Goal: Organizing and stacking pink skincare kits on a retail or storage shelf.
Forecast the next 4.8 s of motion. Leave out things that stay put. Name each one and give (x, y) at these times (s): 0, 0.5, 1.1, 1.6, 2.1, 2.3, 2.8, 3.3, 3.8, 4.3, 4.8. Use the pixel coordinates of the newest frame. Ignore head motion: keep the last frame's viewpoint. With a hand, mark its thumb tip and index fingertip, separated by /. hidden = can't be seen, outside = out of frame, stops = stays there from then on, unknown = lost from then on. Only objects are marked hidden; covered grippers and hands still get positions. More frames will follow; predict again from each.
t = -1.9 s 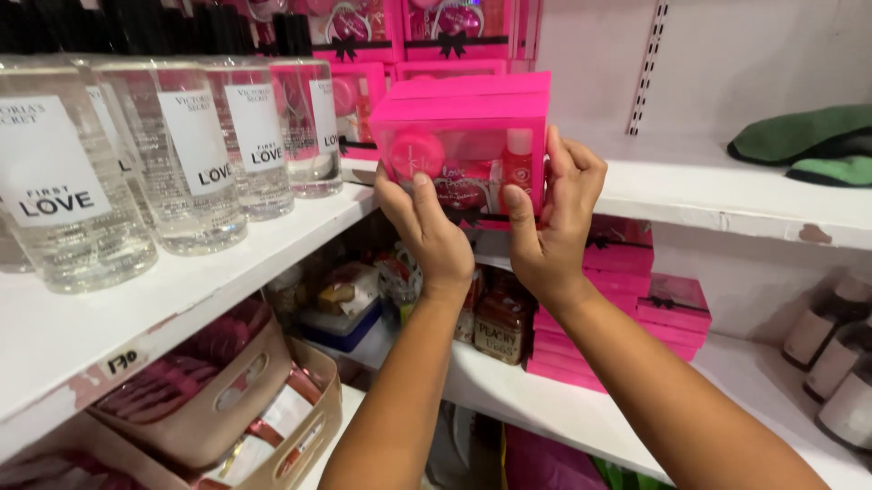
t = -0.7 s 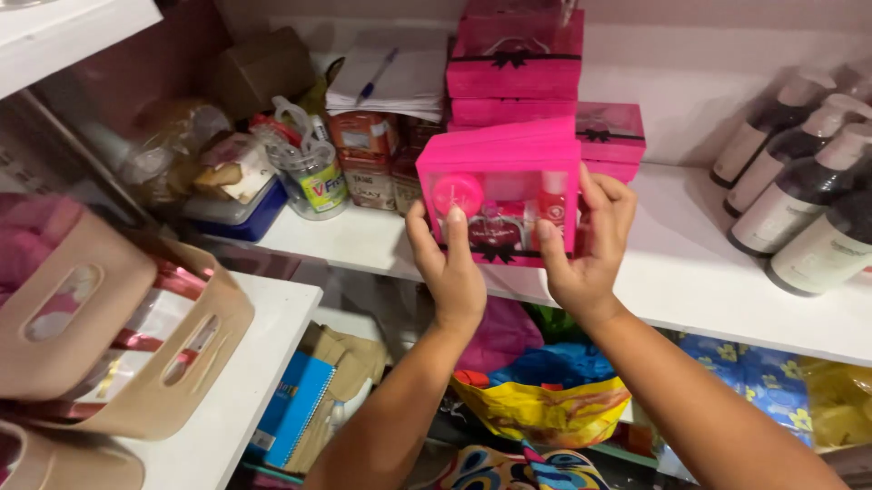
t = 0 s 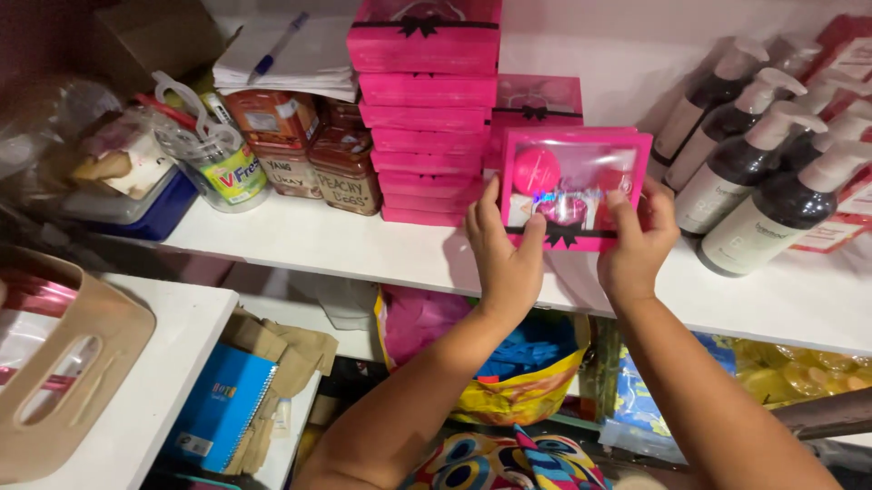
bunch of pink skincare kits with black bows: (572, 188) (575, 156) (567, 129) (559, 114) (562, 106) (561, 104) (557, 94) (555, 90) (551, 82) stops
left hand: (539, 218)/(497, 179) (571, 202)/(510, 146) (566, 164)/(534, 119) (550, 139)/(531, 95) (571, 190)/(550, 138) (575, 182)/(546, 131) (564, 164)/(529, 110) (555, 161)/(529, 110) (559, 137)/(529, 108) (569, 159)/(559, 117) (485, 204)/(486, 165)
right hand: (617, 196)/(630, 177) (624, 155)/(625, 147) (608, 117)/(604, 122) (592, 124)/(603, 93) (595, 123)/(611, 99) (593, 122)/(607, 99) (582, 108)/(605, 89) (553, 162)/(565, 113) (539, 165)/(562, 111) (546, 166)/(566, 117) (503, 220)/(525, 167)

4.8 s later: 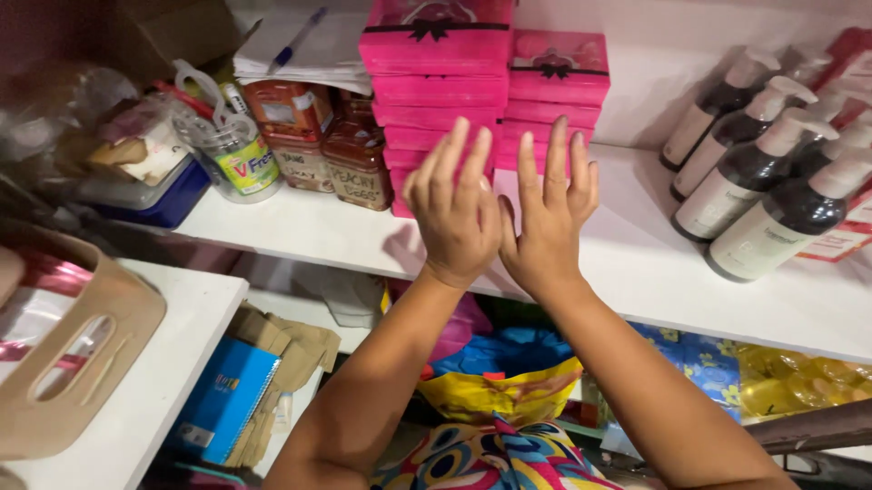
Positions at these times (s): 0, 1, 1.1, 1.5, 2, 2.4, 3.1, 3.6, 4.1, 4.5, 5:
left hand: (481, 180)/(481, 133) outside outside outside outside outside outside outside outside outside outside
right hand: (500, 200)/(525, 139) (150, 13)/outside outside outside outside outside outside outside outside outside outside

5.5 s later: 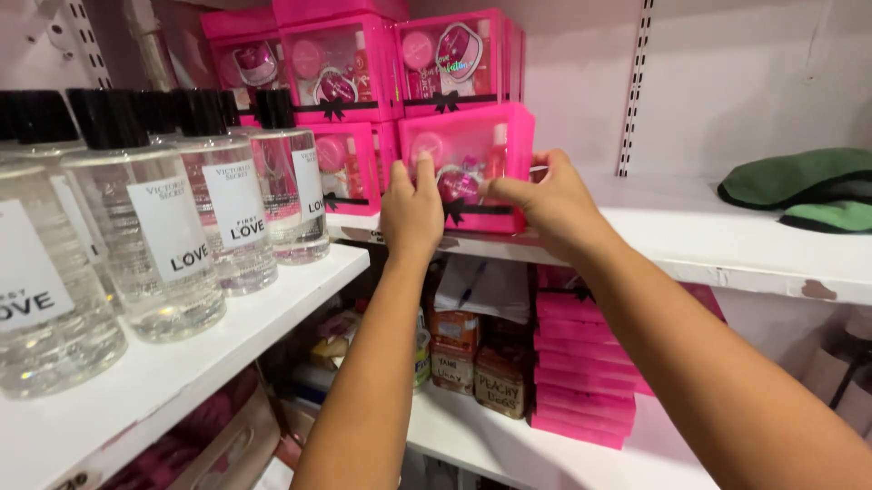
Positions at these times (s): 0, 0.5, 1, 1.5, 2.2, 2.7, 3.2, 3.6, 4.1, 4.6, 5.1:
pink skincare kit with black bow: (461, 171) (488, 196) (486, 315) (546, 395) (761, 471) (788, 441) (784, 407) (765, 390) (750, 351) (748, 333) (735, 315)
pink skincare kit with black bow: (470, 157) (488, 193) (494, 318) (550, 390) (750, 456) (775, 446) (791, 447) (772, 407) (757, 402) (757, 379) (741, 352)
left hand: (424, 156)/(410, 166) (438, 194)/(415, 195) (423, 330)/(419, 313) (487, 398)/(471, 379) (692, 460)/(647, 437) (763, 483)/(691, 420) (756, 437)/(700, 381) (744, 385)/(730, 376) (720, 378)/(712, 369) (728, 352)/(700, 338) (701, 319)/(708, 330)
right hand: (485, 184)/(516, 159) (553, 214)/(583, 156) (568, 345)/(592, 279) (620, 422)/(634, 367) outside/(853, 459) (866, 464)/(851, 455) outside/(853, 396) unknown

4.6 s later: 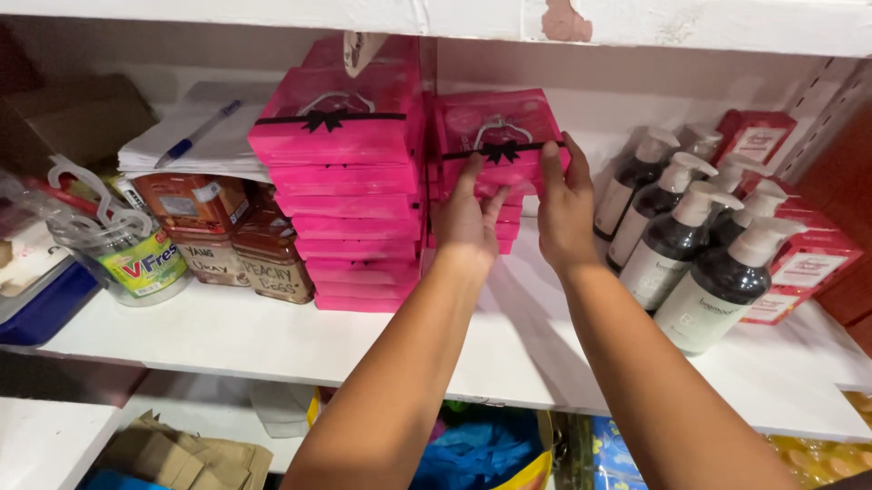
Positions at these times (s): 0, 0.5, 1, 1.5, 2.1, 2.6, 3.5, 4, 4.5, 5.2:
pink skincare kit with black bow: (499, 136) (485, 116) (477, 97) (476, 98) (473, 84) (479, 89) (468, 115) stops
pink skincare kit with black bow: (501, 182) (487, 156) (480, 139) (479, 138) (476, 124) (481, 129) (480, 155) stops
left hand: (478, 159)/(462, 153) (459, 129)/(473, 145) (456, 144)/(464, 146) (469, 204)/(449, 153) (466, 164)/(447, 118) (472, 177)/(449, 123) (433, 237)/(423, 165) (283, 224)/(261, 130) unknown
right hand: (552, 149)/(559, 132) (494, 183)/(473, 136) (486, 168)/(462, 117) (477, 171)/(467, 124) (474, 155)/(464, 105) (483, 168)/(467, 125) (446, 229)/(446, 172) (298, 219)/(287, 134) unknown

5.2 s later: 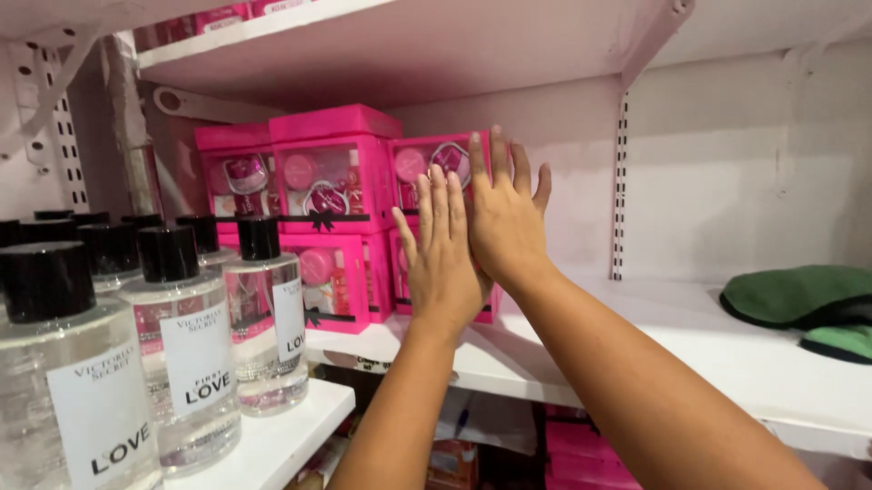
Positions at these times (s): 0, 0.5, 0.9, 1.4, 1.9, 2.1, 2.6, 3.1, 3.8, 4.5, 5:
bunch of pink skincare kits with black bows: (443, 177) (443, 177) (440, 173) (455, 143) (503, 203) (510, 238) (501, 343) outside outside outside outside
left hand: (493, 252)/(445, 175) (492, 256)/(434, 186) (493, 259)/(421, 194) (497, 261)/(416, 199) (419, 249)/(413, 220) (432, 257)/(437, 245) (425, 376)/(414, 340) outside outside outside outside
right hand: (466, 198)/(480, 137) (449, 183)/(500, 144) (445, 189)/(501, 153) (464, 164)/(507, 130) (526, 217)/(528, 201) (538, 257)/(535, 244) (557, 398)/(632, 280) outside outside outside outside

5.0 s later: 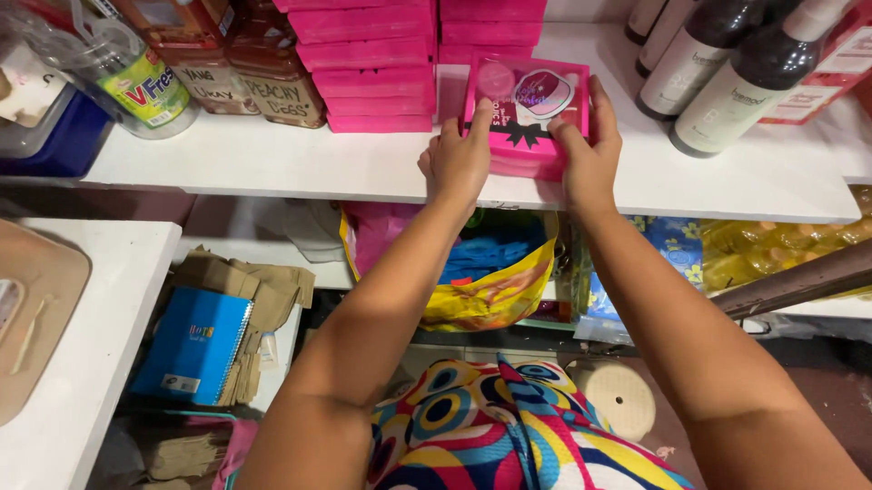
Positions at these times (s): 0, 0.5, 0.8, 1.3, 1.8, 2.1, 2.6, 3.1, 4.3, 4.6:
bunch of pink skincare kits with black bows: (527, 117) (515, 111) (522, 108) (504, 101) (497, 94) (487, 74) stops
left hand: (487, 105)/(462, 122) (491, 147)/(449, 107) (486, 160)/(491, 117) (472, 164)/(487, 114) (475, 153)/(483, 104) (453, 148)/(461, 99) (252, 108)/(221, 12) unknown
right hand: (557, 124)/(588, 74) (554, 120)/(577, 78) (531, 157)/(575, 86) (517, 149)/(558, 79) (508, 151)/(558, 73) (463, 174)/(479, 105) (299, 145)/(253, 41) unknown

